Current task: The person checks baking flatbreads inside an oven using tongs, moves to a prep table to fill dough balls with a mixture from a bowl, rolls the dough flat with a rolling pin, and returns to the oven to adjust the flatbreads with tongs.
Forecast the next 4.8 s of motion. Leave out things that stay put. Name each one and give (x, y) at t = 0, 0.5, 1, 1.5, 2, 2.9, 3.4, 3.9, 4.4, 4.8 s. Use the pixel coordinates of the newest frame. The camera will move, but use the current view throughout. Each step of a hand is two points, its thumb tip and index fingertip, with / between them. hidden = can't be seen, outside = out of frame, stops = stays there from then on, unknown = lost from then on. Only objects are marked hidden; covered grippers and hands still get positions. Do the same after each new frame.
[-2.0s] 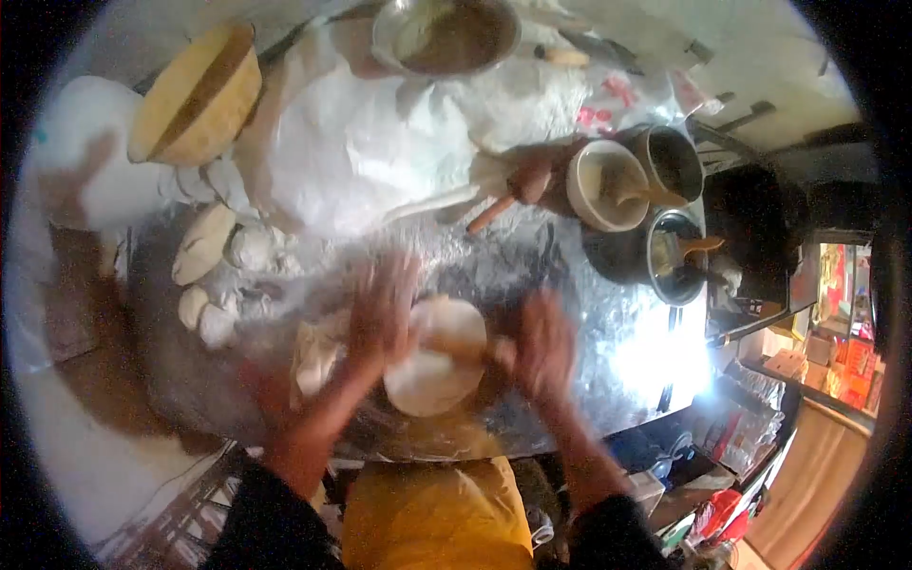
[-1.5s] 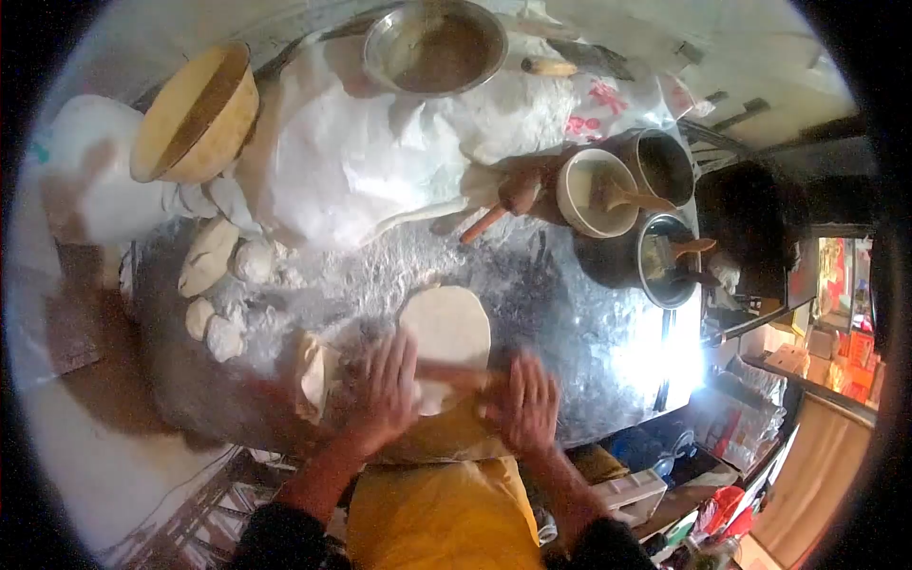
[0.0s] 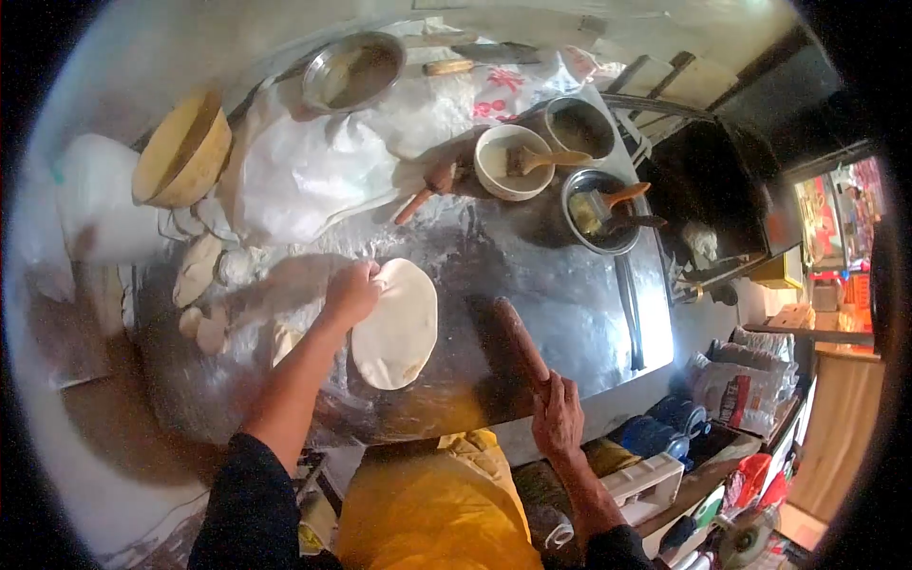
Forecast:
wooden rolling pin: (524, 351) (541, 348) (393, 292) (393, 305) (525, 283) (522, 284) (517, 280) (526, 283) (514, 286) (506, 310)
piece of dough: (395, 325) (419, 292) (392, 362) (390, 353) (388, 308) (410, 328) (288, 353) stops
piece of dough: (212, 333) (212, 333) (212, 333) (212, 333) (212, 333) (212, 333) (206, 340) (314, 292) (392, 352) (397, 344)
left hand: (380, 278)/(376, 269) (412, 347)/(418, 340) (386, 448)/(391, 437) (376, 439)/(387, 426) (367, 272)/(365, 263) (389, 339)/(386, 324) (223, 339)/(205, 334) (317, 308)/(304, 267) (410, 360)/(403, 331) (426, 318)/(392, 273)
right hand: (539, 396)/(552, 371) (541, 392)/(562, 359) (374, 279)/(380, 236) (392, 304)/(391, 266) (531, 302)/(551, 285) (528, 299)/(551, 283) (528, 301)/(551, 280) (529, 299)/(551, 281) (524, 306)/(543, 284) (544, 344)/(556, 319)

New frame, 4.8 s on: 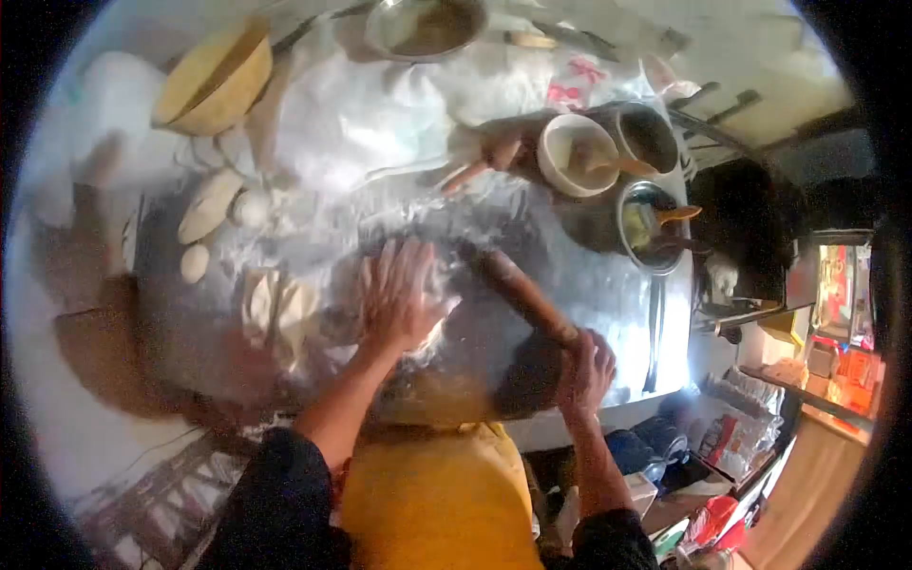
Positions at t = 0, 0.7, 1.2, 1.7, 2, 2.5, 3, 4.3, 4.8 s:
wooden rolling pin: (539, 306) (409, 292) (421, 271) (419, 280) (425, 268) (444, 355) (447, 307) (434, 291) (450, 265)
piece of dough: (420, 322) (393, 308) (400, 288) (405, 287) (403, 286) (417, 301) (452, 245) (410, 315) (419, 309)
left hand: (456, 300)/(429, 245) (378, 267)/(372, 229) (403, 247)/(395, 199) (413, 263)/(399, 210) (428, 249)/(415, 192) (419, 298)/(408, 252) (417, 262)/(428, 245) (420, 283)/(410, 230) (434, 249)/(422, 200)
right hand: (569, 350)/(588, 327) (450, 303)/(468, 266) (460, 261)/(494, 222) (460, 283)/(497, 243) (461, 265)/(497, 222) (469, 378)/(466, 345) (463, 348)/(462, 317) (471, 298)/(505, 259) (482, 270)/(518, 230)

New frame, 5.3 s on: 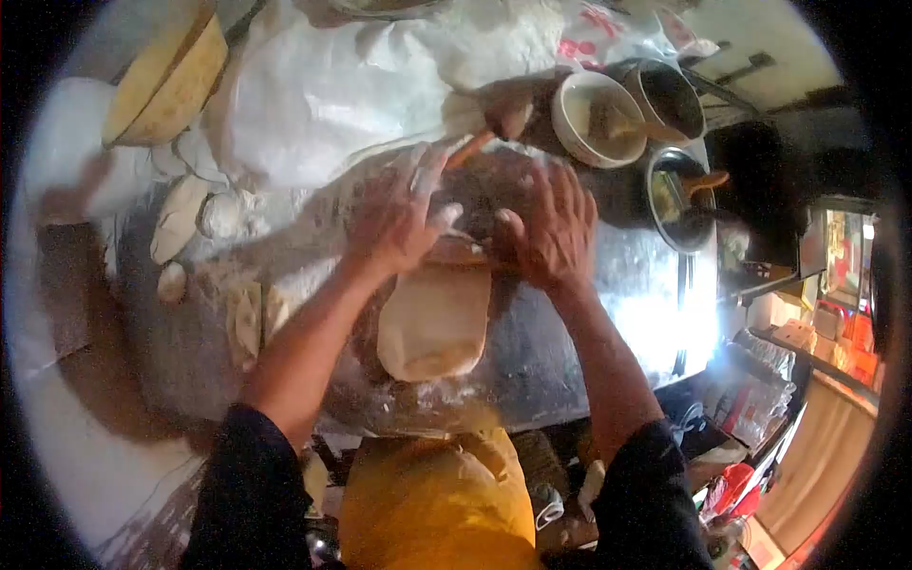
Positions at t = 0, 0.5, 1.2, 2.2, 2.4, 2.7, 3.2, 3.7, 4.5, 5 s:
wooden rolling pin: (463, 252) (483, 390) (471, 397) (480, 249) (475, 352) (486, 263) (486, 284) (557, 362) (475, 284) (414, 228)
piece of dough: (435, 313) (466, 275) (472, 313) (464, 303) (472, 307) (463, 295) (465, 295) (465, 309) (453, 351) (421, 334)
left hand: (449, 219)/(442, 161) (466, 221)/(464, 216) (485, 332)/(481, 264) (460, 208)/(439, 148) (453, 377)/(422, 299) (461, 249)/(442, 182) (466, 283)/(444, 214) (475, 236)/(468, 204) (411, 439)/(428, 430) (398, 451)/(410, 443)
right hand: (499, 230)/(535, 176) (537, 404)/(538, 381) (519, 411)/(518, 386) (527, 232)/(563, 185) (497, 378)/(537, 322) (525, 272)/(559, 224) (519, 296)/(547, 243) (568, 416)/(583, 390) (460, 271)/(485, 221) (417, 223)/(427, 170)

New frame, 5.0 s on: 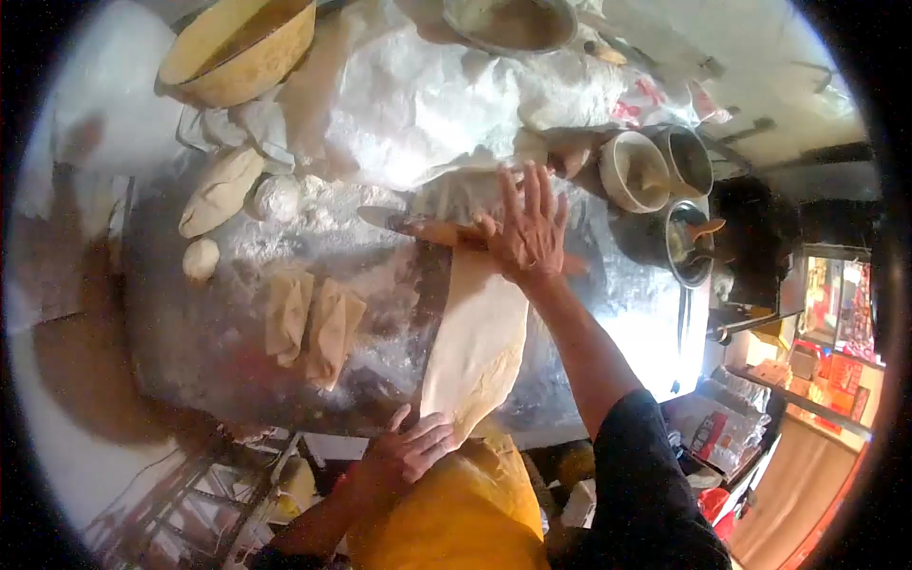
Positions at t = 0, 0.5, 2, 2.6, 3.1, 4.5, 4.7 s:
wooden rolling pin: (484, 242) (616, 314) (597, 300) (626, 330) (627, 322) (614, 257) (614, 257)
piece of dough: (477, 339) (491, 289) (355, 267) stops
small dough ball: (201, 258) (201, 258) (201, 253) (511, 356) (571, 271) (556, 310) (534, 310)
long metal tongs: (681, 335) (681, 335) (681, 335) (681, 335) (681, 335) (647, 352) (682, 360)
left hand: (439, 451)/(450, 443) (479, 252)/(485, 229) (211, 259)/(198, 241) (493, 378)/(487, 324) (565, 287)/(545, 267) (524, 307)/(536, 271) (510, 305)/(507, 254)
right hand: (486, 239)/(505, 194) (605, 329)/(624, 315) (602, 329)/(624, 311) (614, 344)/(633, 326) (616, 341)/(636, 323) (634, 403)/(647, 390) (668, 418)/(701, 398)

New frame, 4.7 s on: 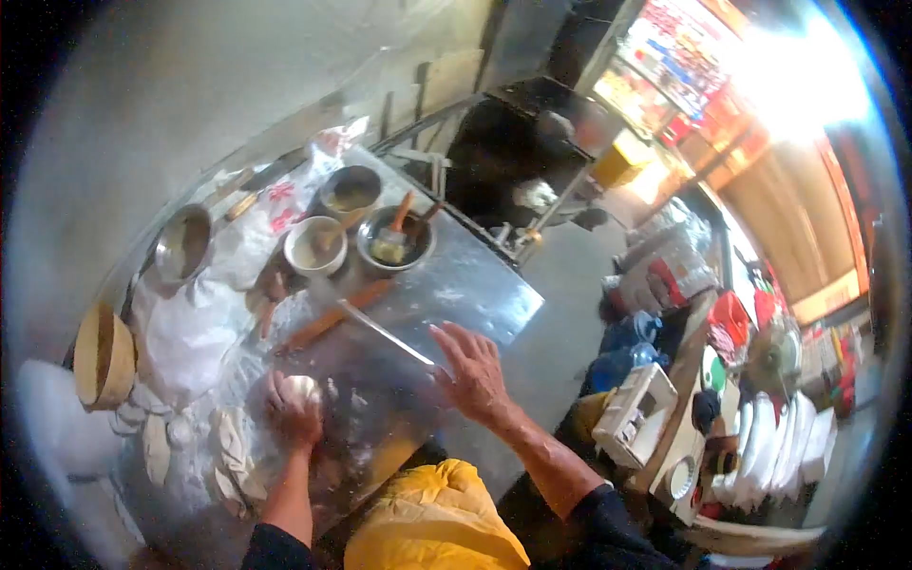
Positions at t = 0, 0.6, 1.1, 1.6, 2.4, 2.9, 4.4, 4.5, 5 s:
small dough ball: (299, 390) (323, 400) hidden hidden hidden hidden hidden hidden hidden
wooden tongs: (527, 238) (527, 238) (527, 238) (519, 259) (663, 185) (654, 192) (602, 153) (602, 154) (609, 161)
black metal oven lid: (559, 111) (559, 111) (559, 111) (559, 111) (559, 111) (559, 111) (552, 128) (550, 131) (529, 145)
left hand: (313, 395)/(280, 372) (413, 406)/(402, 375) (545, 279)/(545, 250) (505, 254)/(503, 244) (667, 209)/(666, 206) (615, 164)/(613, 168) (555, 132)/(550, 132) (551, 136)/(547, 134) (525, 152)/(517, 152)
right hand: (443, 368)/(441, 332) (553, 536)/(556, 543) (655, 379)/(653, 377) (643, 343)/(641, 346) (664, 202)/(651, 203) (661, 197)/(653, 203) (615, 158)/(614, 163) (617, 160)/(615, 166) (624, 167)/(622, 173)

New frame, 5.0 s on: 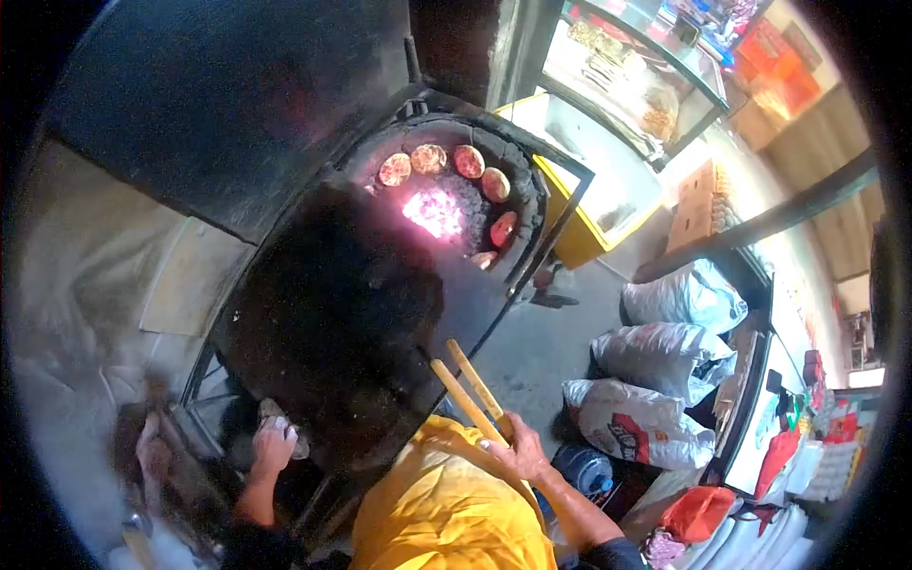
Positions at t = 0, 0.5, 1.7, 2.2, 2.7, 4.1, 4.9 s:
wooden tongs: (473, 396) (459, 391) (462, 150) (469, 172) (440, 115) (435, 177) (458, 161)
black metal oven lid: (349, 328) (301, 389) (287, 393) stops
round flatbread: (469, 161) (469, 161) (425, 159) (428, 172) (423, 161) stops
round flatbread: (429, 158) (429, 158) (429, 158) (429, 158) (429, 158) (373, 177) (389, 192)
left hand: (292, 429)/(285, 425) (255, 472)/(252, 479) (490, 516)/(499, 503) (477, 490)/(477, 489) (467, 483)/(470, 483) (471, 467)/(468, 465) (492, 479)/(486, 475)
right hand: (485, 444)/(504, 414) (484, 438)/(501, 402) (476, 157)/(484, 148) (473, 162)/(470, 171) (461, 125)/(458, 127) (454, 170)/(451, 177) (474, 154)/(465, 136)

